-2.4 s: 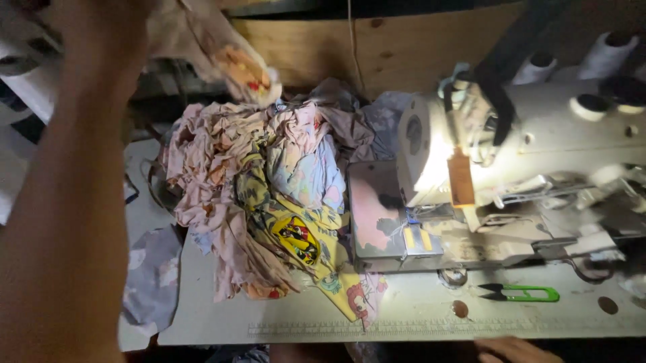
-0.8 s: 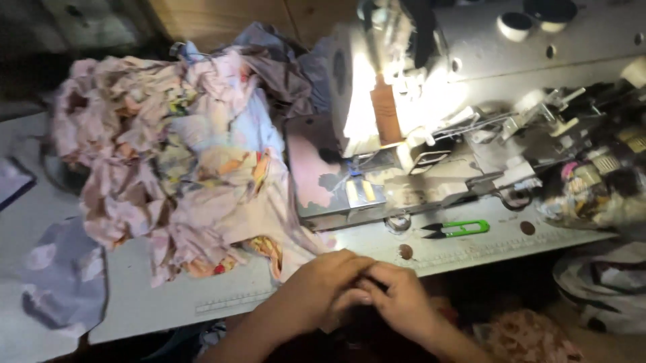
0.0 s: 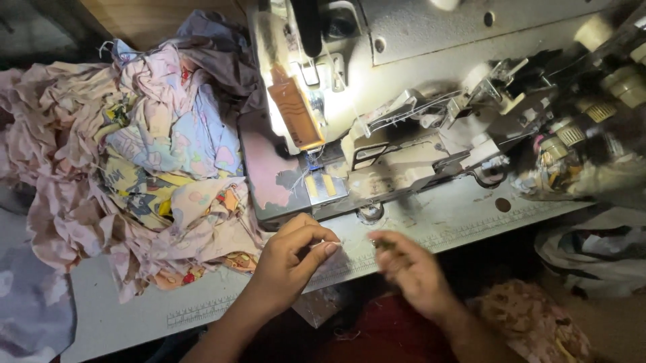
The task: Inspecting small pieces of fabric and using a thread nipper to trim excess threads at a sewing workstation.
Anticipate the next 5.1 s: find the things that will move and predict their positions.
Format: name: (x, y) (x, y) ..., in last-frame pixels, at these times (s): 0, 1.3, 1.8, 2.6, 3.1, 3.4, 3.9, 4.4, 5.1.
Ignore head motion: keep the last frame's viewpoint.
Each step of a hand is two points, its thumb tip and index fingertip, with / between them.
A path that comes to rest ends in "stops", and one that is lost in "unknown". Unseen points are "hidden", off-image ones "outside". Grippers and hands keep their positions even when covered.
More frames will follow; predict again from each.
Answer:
pale pink printed garment: (214, 220) (225, 227) (232, 244) (236, 246) (234, 244) (234, 243) (276, 205) (283, 208) (287, 205)
green thread nipper: (383, 243) (443, 192) stops
left hand: (333, 243)/(338, 247) (328, 283)/(316, 280) (276, 297)/(285, 306) (291, 312)/(290, 296) (292, 315)/(292, 302) (284, 318)/(288, 313) (262, 160)/(264, 170) (305, 161)/(286, 154) (302, 161)/(287, 160)
right hand: (386, 255)/(377, 234) (334, 288)/(336, 286) (336, 292)/(332, 304) (322, 329)/(313, 309) (319, 310)/(309, 294) (330, 299)/(322, 287) (310, 211)/(313, 245) (327, 203)/(326, 235) (318, 203)/(316, 190)

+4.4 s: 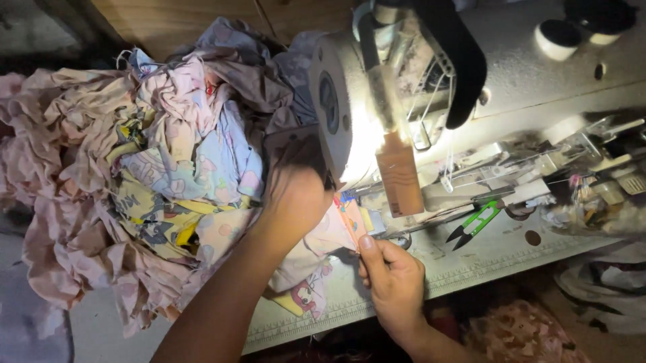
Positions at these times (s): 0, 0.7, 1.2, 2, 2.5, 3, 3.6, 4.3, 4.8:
pale pink printed garment: (313, 240) (320, 239) (301, 236) (297, 251) (299, 268) (329, 248) (336, 228) (328, 252) (334, 250)
left hand: (335, 187)/(315, 179) (331, 186)/(315, 185) (307, 162)/(309, 156) (331, 209)/(318, 210) (344, 235)/(327, 226) (334, 227)/(326, 222) (342, 242)/(324, 239) (356, 246)/(333, 245) (347, 247)/(351, 239)
right hand: (366, 239)/(362, 274) (363, 244)/(362, 230) (354, 240)/(353, 210) (356, 223)/(337, 219) (339, 240)/(329, 242) (359, 283)/(352, 281) (347, 250)/(341, 238) (337, 264)/(339, 262) (347, 267)/(350, 276)

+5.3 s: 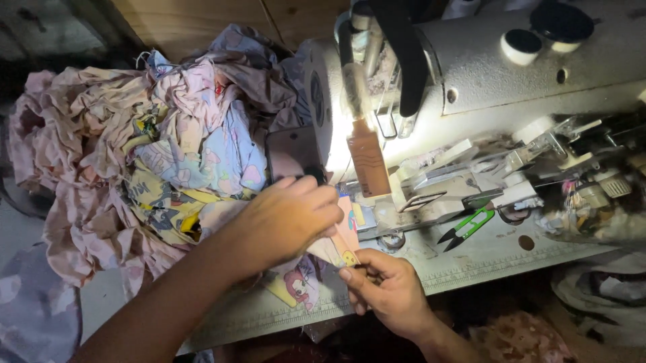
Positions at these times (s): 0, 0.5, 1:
pale pink printed garment: (328, 242) (331, 232) (336, 223)
left hand: (327, 223)/(334, 221) (327, 220)/(323, 227) (344, 223)/(331, 226)
right hand: (342, 275)/(339, 275) (342, 255)/(339, 246) (347, 246)/(343, 232)

